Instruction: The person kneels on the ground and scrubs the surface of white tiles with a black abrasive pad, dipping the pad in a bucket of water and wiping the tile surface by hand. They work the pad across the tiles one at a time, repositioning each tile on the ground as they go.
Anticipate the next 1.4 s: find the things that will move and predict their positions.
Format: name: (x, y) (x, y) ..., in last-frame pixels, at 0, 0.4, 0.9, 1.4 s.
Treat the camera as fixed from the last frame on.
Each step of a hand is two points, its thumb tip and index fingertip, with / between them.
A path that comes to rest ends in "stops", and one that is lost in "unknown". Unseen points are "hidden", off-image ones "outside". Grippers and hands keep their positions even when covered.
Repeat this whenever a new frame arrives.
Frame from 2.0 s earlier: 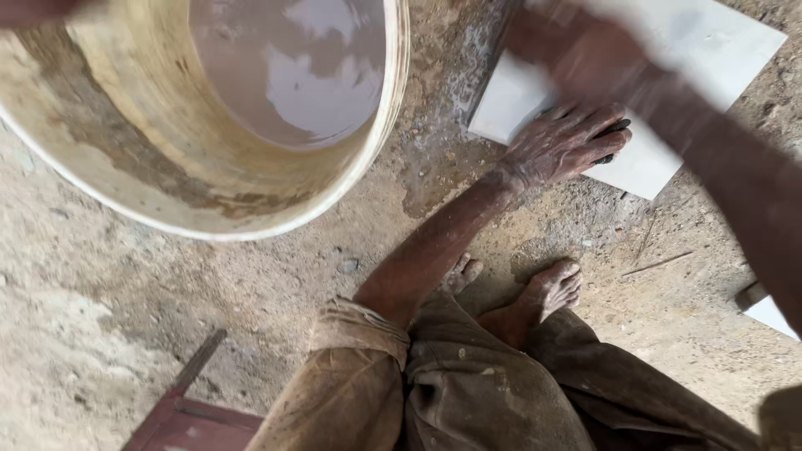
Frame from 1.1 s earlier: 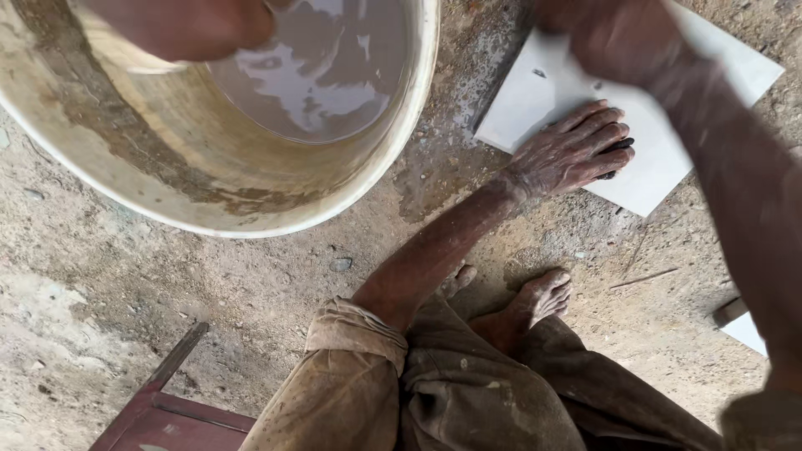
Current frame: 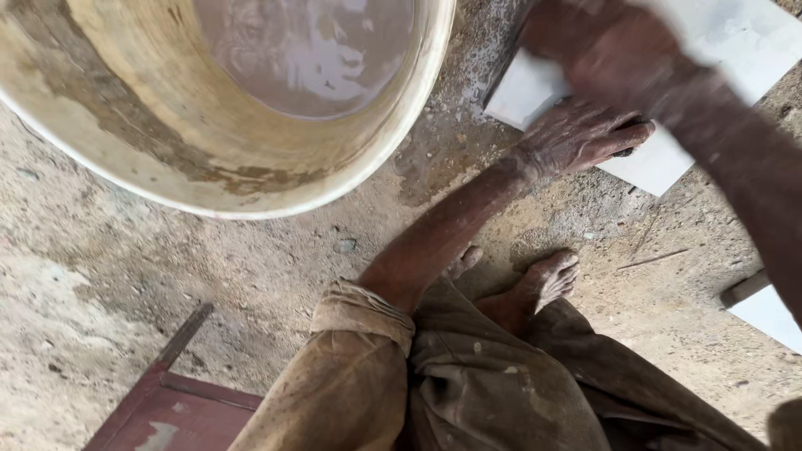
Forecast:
black abrasive pad: (557, 9) outside outside hidden
crumpled dark rag: (625, 142) (629, 137) (633, 131) (641, 116)
right hand: (523, 133)/(486, 88) (522, 70)/(496, 52) outside (523, 128)/(486, 107)

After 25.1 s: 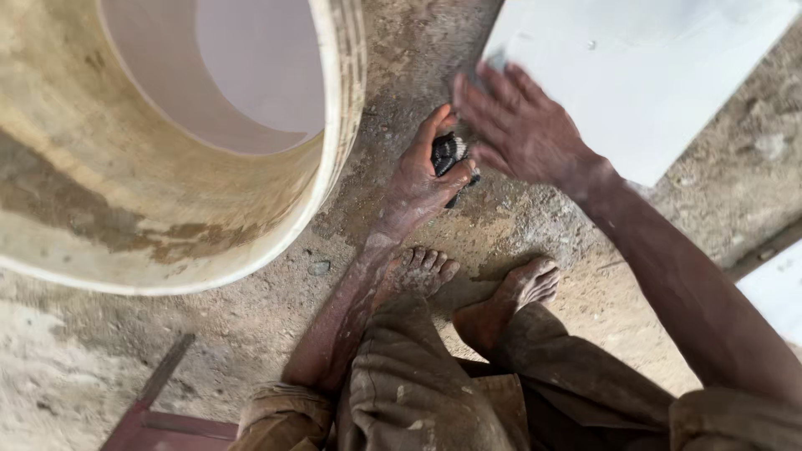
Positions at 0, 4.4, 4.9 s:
left hand: (477, 165)/(445, 105) (466, 155)/(441, 90) (457, 159)/(434, 92)

